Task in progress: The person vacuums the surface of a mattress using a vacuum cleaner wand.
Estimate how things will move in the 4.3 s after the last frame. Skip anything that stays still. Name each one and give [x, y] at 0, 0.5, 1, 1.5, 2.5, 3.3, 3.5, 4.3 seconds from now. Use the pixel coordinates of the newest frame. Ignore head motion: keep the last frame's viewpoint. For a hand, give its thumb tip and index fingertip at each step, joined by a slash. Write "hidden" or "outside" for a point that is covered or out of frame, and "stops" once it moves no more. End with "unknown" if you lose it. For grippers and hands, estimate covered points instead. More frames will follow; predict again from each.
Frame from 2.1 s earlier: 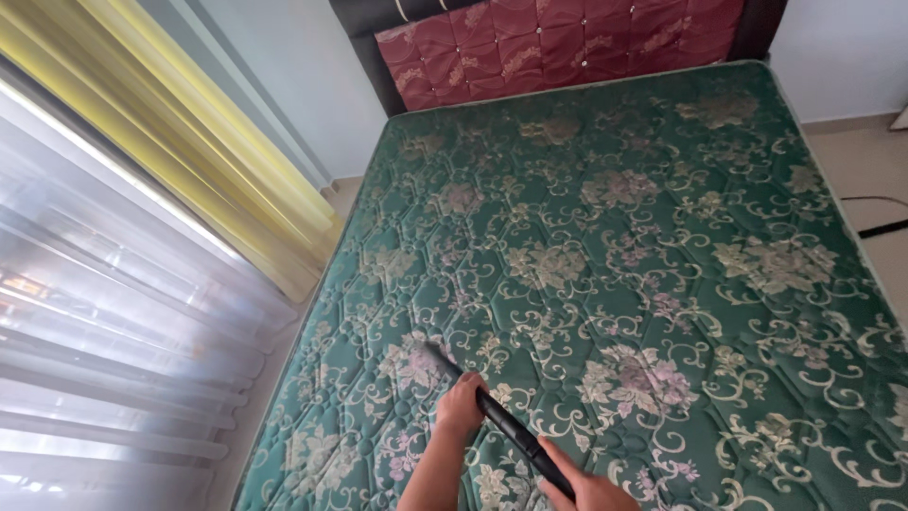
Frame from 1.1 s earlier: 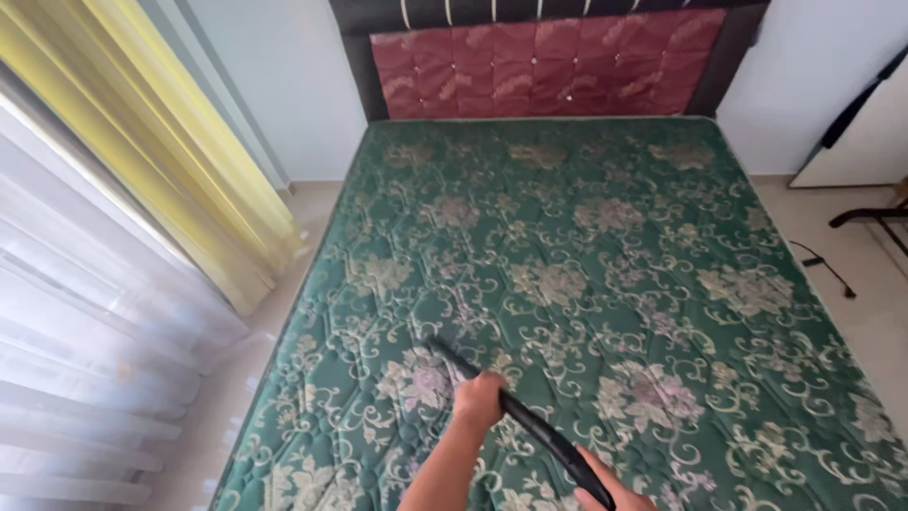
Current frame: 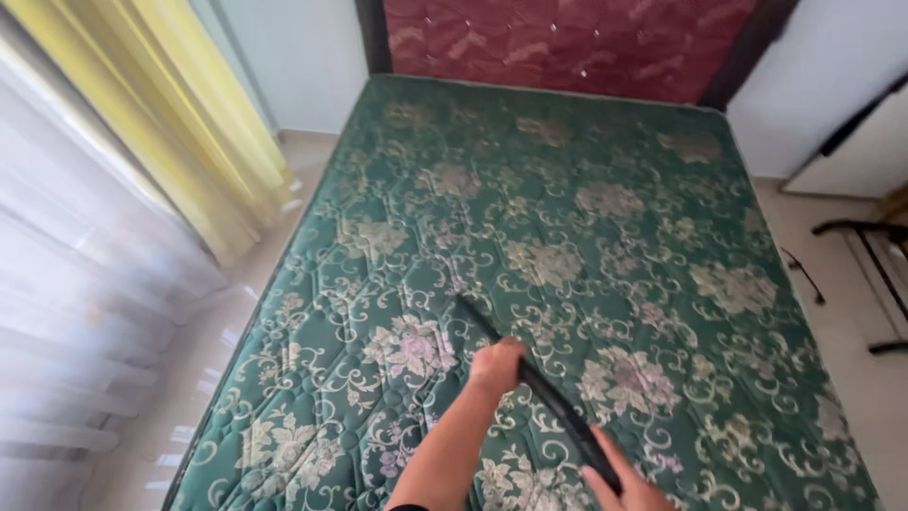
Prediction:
black vacuum wand with hose: [539, 385] [493, 385] [551, 389] [465, 400] [520, 383] [530, 387] [540, 388] [450, 344]
left hand: [519, 374]/[520, 360] [470, 377]/[472, 365] [536, 373]/[539, 362] [444, 391]/[443, 378] [500, 364]/[502, 358] [507, 371]/[510, 362] [525, 374]/[537, 365] [439, 336]/[448, 322]
right hand: [583, 470]/[599, 429] [555, 457]/[558, 410] [579, 454]/[589, 415] [522, 462]/[519, 416] [564, 459]/[573, 408] [565, 454]/[578, 416] [562, 461]/[581, 423] [482, 421]/[499, 385]

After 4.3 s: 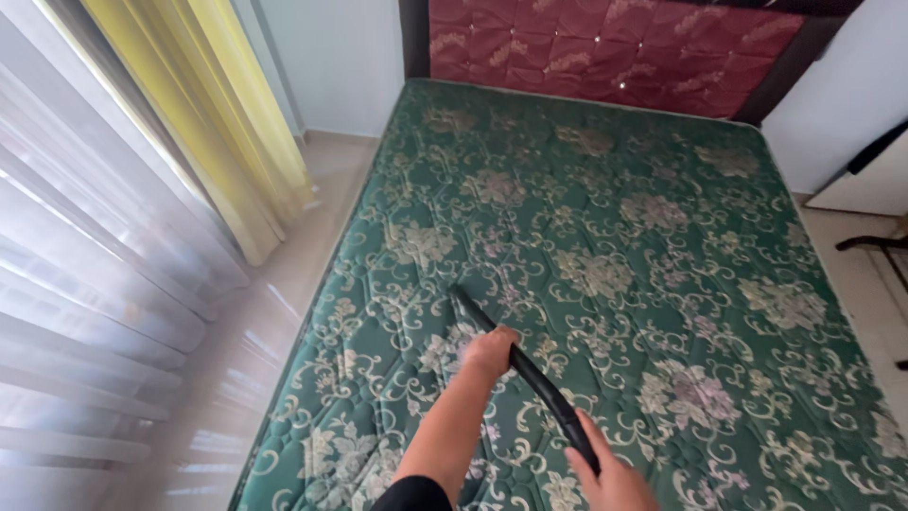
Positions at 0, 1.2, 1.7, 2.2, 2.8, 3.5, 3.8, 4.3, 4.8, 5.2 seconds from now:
black vacuum wand with hose: [526, 369] [542, 386] [562, 413] [474, 421] [593, 400] [492, 380] [520, 376] [538, 380] [478, 366] [484, 356]
left hand: [508, 359]/[516, 344] [521, 380]/[522, 368] [544, 410]/[547, 399] [453, 415]/[456, 404] [577, 388]/[578, 377] [471, 377]/[472, 364] [496, 367]/[496, 354] [526, 364]/[533, 354] [457, 359]/[459, 350] [466, 342]/[470, 331]
right hand: [574, 451]/[585, 413] [602, 455]/[604, 413] [592, 461]/[598, 420] [550, 485]/[541, 435] [612, 462]/[618, 416] [561, 443]/[556, 404] [580, 450]/[583, 414] [560, 457]/[577, 419] [543, 421]/[548, 391] [519, 432]/[533, 393]

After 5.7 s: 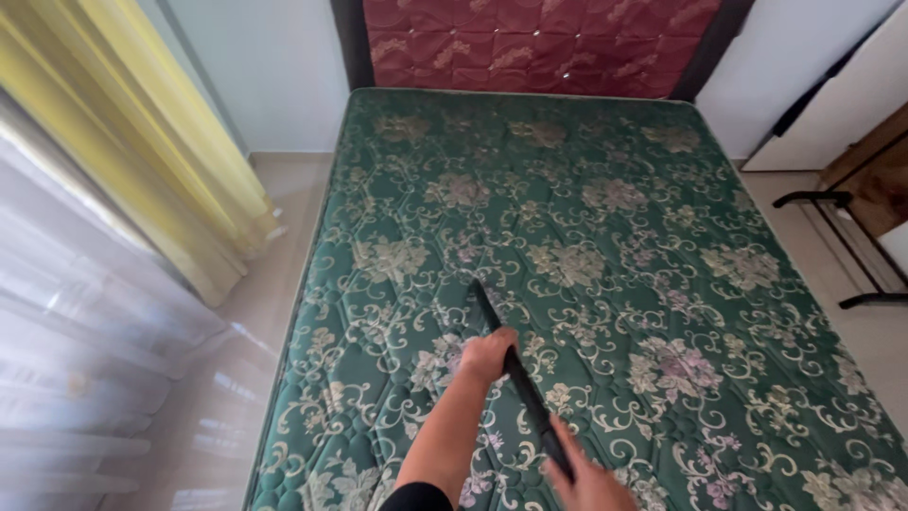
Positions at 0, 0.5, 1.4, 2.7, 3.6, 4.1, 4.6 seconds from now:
black vacuum wand with hose: [521, 379] [479, 342] [479, 365] [468, 332] [523, 374] [498, 426] [550, 465]
left hand: [507, 358]/[511, 349] [450, 340]/[452, 334] [472, 343]/[477, 333] [445, 324]/[447, 313] [487, 362]/[488, 355] [459, 409]/[460, 397] [530, 434]/[541, 418]
right hand: [540, 466]/[552, 407] [539, 385]/[540, 357] [495, 457]/[513, 408] [517, 389]/[522, 354] [597, 426]/[595, 397] [578, 507]/[569, 458] outside

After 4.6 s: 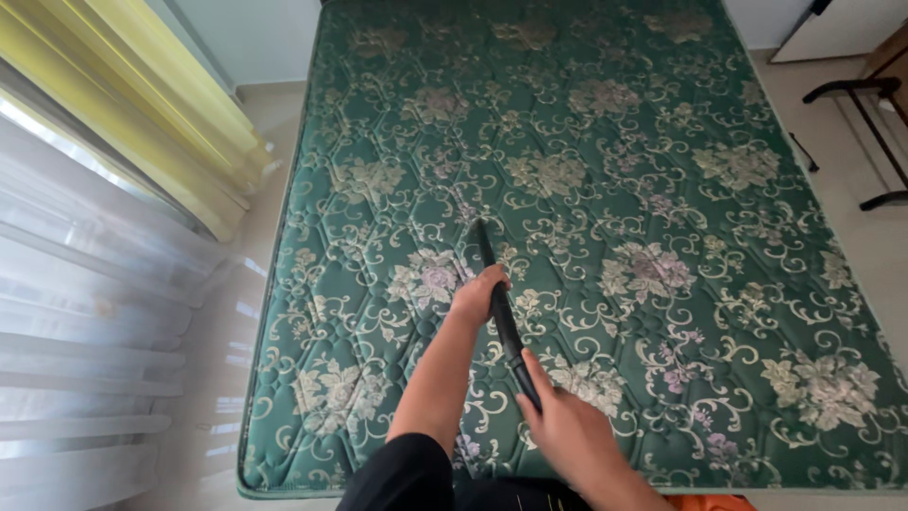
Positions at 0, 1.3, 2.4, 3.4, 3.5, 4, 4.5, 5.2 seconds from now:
black vacuum wand with hose: [504, 315] [566, 328] [576, 359] [538, 400] [547, 397] [562, 427] [538, 444] [663, 406]
left hand: [497, 301]/[505, 285] [542, 323]/[545, 308] [544, 344]/[541, 324] [506, 390]/[501, 370] [523, 387]/[519, 370] [526, 406]/[524, 391] [500, 434]/[493, 418] [615, 390]/[616, 373]
right hand: [518, 397]/[529, 345] [640, 399]/[633, 345] [665, 422]/[650, 373] [626, 468]/[608, 409] [638, 475]/[624, 417] outside/[645, 466] outside/[627, 461] [792, 491]/[773, 441]

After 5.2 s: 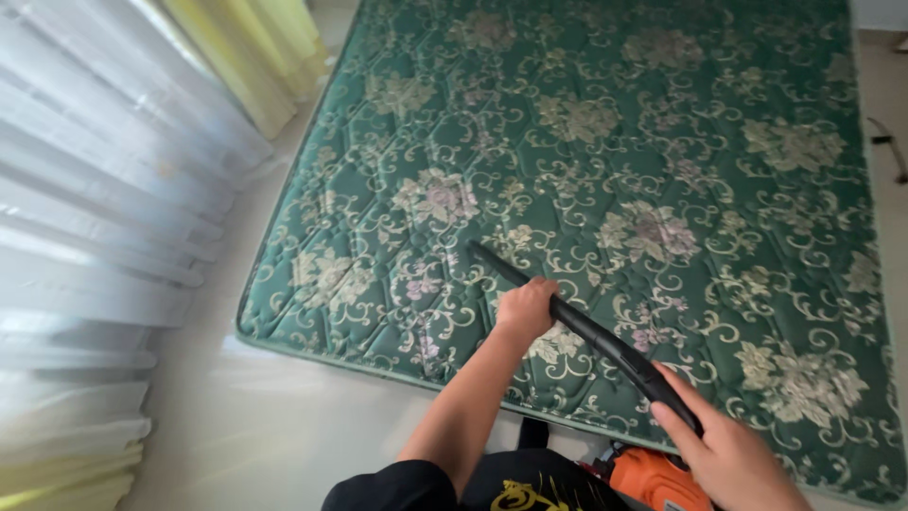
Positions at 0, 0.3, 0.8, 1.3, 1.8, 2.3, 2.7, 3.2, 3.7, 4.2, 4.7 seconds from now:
black vacuum wand with hose: [585, 326] [522, 336] [553, 345] [621, 336] [552, 369] [629, 364] [589, 392] [543, 468] outside outside outside
left hand: [552, 309]/[557, 294] [486, 324]/[488, 315] [526, 330]/[528, 313] [574, 318]/[574, 311] [513, 360]/[512, 347] [599, 347]/[602, 328] [551, 378]/[548, 362] [505, 434]/[511, 416] [600, 475]/[610, 463] [493, 510]/[496, 496] outside
right hand: [661, 411]/[668, 373] [601, 396]/[599, 357] [629, 430]/[619, 367] [715, 404]/[714, 373] [646, 422]/[632, 374] [711, 477]/[709, 421] [680, 477]/[679, 428] outside/[624, 510] outside outside outside

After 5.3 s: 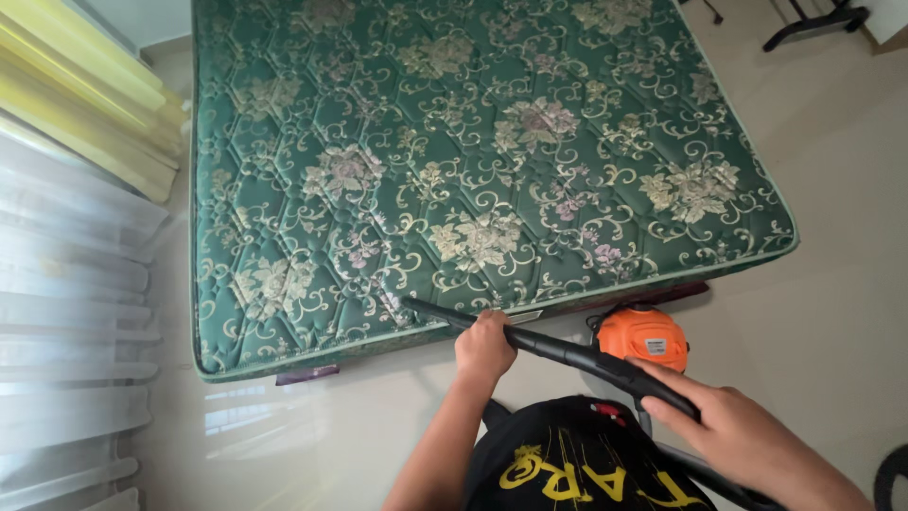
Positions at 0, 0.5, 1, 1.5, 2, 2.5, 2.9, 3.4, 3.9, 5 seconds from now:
black vacuum wand with hose: [546, 346] [636, 343] [683, 342] [716, 356] [764, 343] [721, 356] [749, 351] [686, 315] [613, 309] [586, 281]
left hand: [505, 337]/[508, 327] [594, 317]/[597, 307] [628, 315]/[632, 307] [647, 328]/[651, 321] [717, 310]/[725, 298] [661, 330]/[663, 321] [707, 318]/[706, 306] [646, 286]/[653, 277] [575, 290]/[578, 284] [549, 277]/[549, 273]
right hand: [646, 405]/[638, 365] [739, 436]/[728, 377] [805, 434]/[784, 376] [862, 443]/[831, 376] [873, 457]/[865, 407] [859, 456]/[847, 417] [846, 473]/[857, 428] [762, 399]/[770, 361] [697, 395]/[703, 367] [657, 321]/[658, 293]

